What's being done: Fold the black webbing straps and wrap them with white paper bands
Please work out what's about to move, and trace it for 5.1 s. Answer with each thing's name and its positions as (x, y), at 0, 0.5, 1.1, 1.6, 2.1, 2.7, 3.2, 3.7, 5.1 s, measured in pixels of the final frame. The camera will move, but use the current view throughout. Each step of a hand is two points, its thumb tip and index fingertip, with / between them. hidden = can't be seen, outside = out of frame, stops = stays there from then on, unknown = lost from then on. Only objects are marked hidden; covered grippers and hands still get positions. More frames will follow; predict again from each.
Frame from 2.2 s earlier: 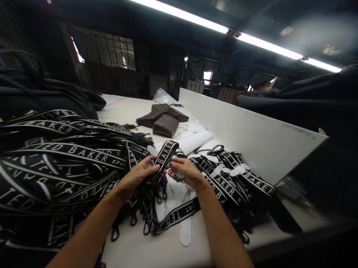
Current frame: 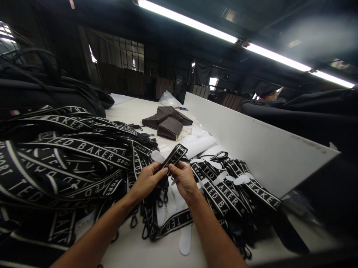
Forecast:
black lettered webbing strap: (167, 164) (168, 164) (162, 165) (165, 172) (165, 175) (162, 181) (162, 183) (160, 180) (174, 168)
white paper band: (159, 159) (159, 161) (164, 171) (164, 166) (165, 164) (165, 168) (165, 171) (160, 170) (171, 158)
left hand: (170, 169)/(171, 166) (170, 167)/(168, 161) (163, 169)/(165, 168) (166, 173)/(168, 171) (162, 167)/(163, 169) (163, 169)/(165, 171) (163, 169)/(165, 172) (160, 163)/(159, 168) (154, 155)/(152, 158)
right hand: (168, 166)/(169, 162) (167, 166)/(168, 164) (164, 170)/(160, 167) (163, 168)/(165, 163) (165, 168)/(165, 164) (163, 169)/(165, 174) (164, 170)/(165, 175) (163, 167)/(164, 172) (175, 157)/(171, 164)

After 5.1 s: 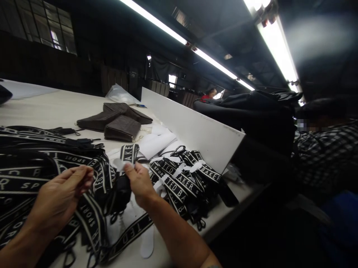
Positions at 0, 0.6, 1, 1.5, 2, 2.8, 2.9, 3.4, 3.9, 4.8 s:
black lettered webbing strap: (125, 175) (181, 175) (181, 175) hidden hidden hidden hidden hidden hidden hidden
black lettered webbing strap: hidden hidden hidden (60, 113) (175, 72) (79, 157) (68, 165) (21, 183) (43, 203) (57, 194)
left hand: (93, 166)/(91, 171) (56, 169)/(59, 171) (58, 172)/(62, 170) (75, 171)/(79, 170) (82, 173)/(88, 172) (44, 163)/(46, 161) (24, 163)/(20, 158) outside outside/(50, 169) outside
right hand: (124, 163)/(121, 171) (179, 152)/(180, 149) (106, 157)/(108, 152) (104, 111)/(96, 109) (215, 36)/(224, 46) (122, 160)/(109, 154) (114, 173)/(105, 173) (87, 198)/(79, 192) (109, 185)/(101, 177) (120, 175)/(122, 160)

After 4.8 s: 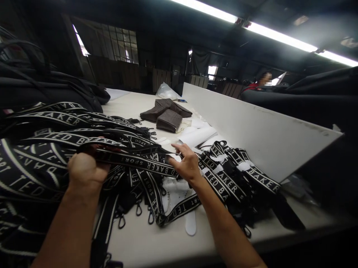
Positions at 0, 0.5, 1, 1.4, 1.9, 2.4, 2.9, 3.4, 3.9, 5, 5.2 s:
black lettered webbing strap: (134, 162) (127, 163) (130, 151) (164, 149) (165, 163) (150, 171) (152, 179) (149, 175) (162, 158) (174, 167) (176, 165)
left hand: (97, 144)/(97, 139) (80, 140)/(97, 135) (78, 145)/(76, 130) (130, 161)/(133, 142) (175, 178)/(174, 163) (145, 155)/(150, 149) (159, 159)/(155, 143) (155, 153)/(149, 144) (153, 151)/(140, 140) (176, 173)/(176, 172) (179, 175)/(179, 166)
right hand: (170, 157)/(171, 145) (151, 178)/(154, 168) (179, 154)/(173, 144) (198, 142)/(195, 139) (170, 155)/(170, 148) (165, 156)/(166, 149) (150, 165)/(150, 165) (139, 176)/(142, 163) (154, 159)/(155, 157) (176, 147)/(178, 149) (176, 146)/(178, 155)

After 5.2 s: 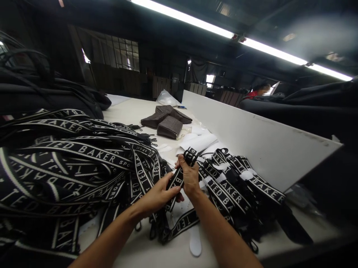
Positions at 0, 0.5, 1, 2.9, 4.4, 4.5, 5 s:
black lettered webbing strap: (179, 174) (165, 163) (132, 146) (161, 158) (167, 167) (169, 168) (166, 182)
white paper band: hidden hidden hidden (181, 174) (169, 171) (172, 174) (169, 169)
left hand: (183, 185)/(182, 175) (165, 164)/(167, 166) (135, 150)/(137, 151) (160, 167)/(162, 165) (168, 172)/(171, 170) (171, 175)/(172, 172) (170, 183)/(171, 167)
right hand: (180, 155)/(181, 164) (181, 141)/(172, 146) (156, 147)/(158, 144) (190, 164)/(194, 157) (170, 172)/(171, 171) (173, 170)/(172, 171) (174, 174)/(172, 176)

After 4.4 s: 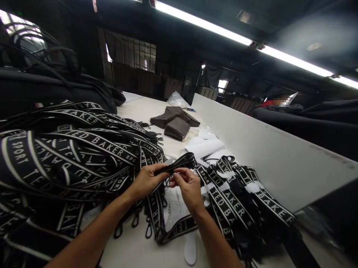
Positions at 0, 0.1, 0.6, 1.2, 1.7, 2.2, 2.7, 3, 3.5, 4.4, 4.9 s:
black lettered webbing strap: (171, 167) (173, 169) (167, 182) (168, 182) (166, 187) (165, 192) (166, 195) (164, 194) (164, 194) (164, 194) (168, 190)
white paper band: (172, 171) (174, 175) (172, 169) (172, 170) (170, 173) (173, 173) (175, 177) (174, 178) (172, 178) (170, 180) (170, 176)
left hand: (171, 173)/(174, 170) (173, 176)/(175, 173) (172, 184)/(174, 168) (174, 177)/(175, 174) (170, 174)/(173, 173) (170, 176)/(171, 178) (170, 182)/(170, 187) (173, 177)/(169, 184) (172, 181)/(172, 179) (172, 178)/(170, 176) (172, 172)/(169, 176)
right hand: (173, 173)/(174, 172) (176, 171)/(175, 172) (177, 175)/(174, 177) (177, 171)/(177, 172) (172, 174)/(174, 176) (171, 176)/(175, 172) (173, 177)/(172, 178) (171, 177)/(171, 179) (171, 177)/(172, 180) stops

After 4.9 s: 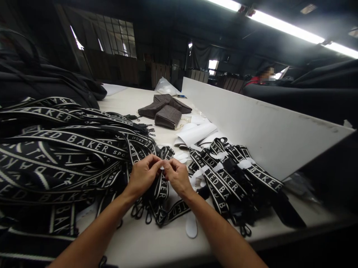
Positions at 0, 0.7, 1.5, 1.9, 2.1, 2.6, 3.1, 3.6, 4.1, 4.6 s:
black lettered webbing strap: (162, 179) (162, 179) (161, 173) (161, 170) (189, 158) (243, 156) stops
white paper band: (163, 165) (165, 168) (159, 162) (162, 160) (190, 147) hidden hidden hidden hidden hidden
black lettered webbing strap: (160, 217) (160, 217) (160, 217) (160, 217) (160, 217) (160, 217) (160, 217) (207, 125) (182, 166) (182, 121)
left hand: (164, 160)/(162, 165) (163, 164)/(163, 167) (158, 155)/(154, 156) (158, 154)/(155, 154) (142, 149)/(141, 150) (135, 146)/(137, 148) (107, 146)/(106, 143) (138, 151)/(137, 148) (139, 155)/(153, 142) (123, 155)/(131, 158)
right hand: (165, 160)/(165, 170) (164, 161)/(168, 173) (161, 162)/(166, 164) (159, 165)/(159, 165) (190, 152)/(187, 148) (235, 149)/(232, 146) (113, 138)/(119, 137) (196, 75)/(199, 80) (166, 140)/(151, 133) (177, 119)/(173, 116)

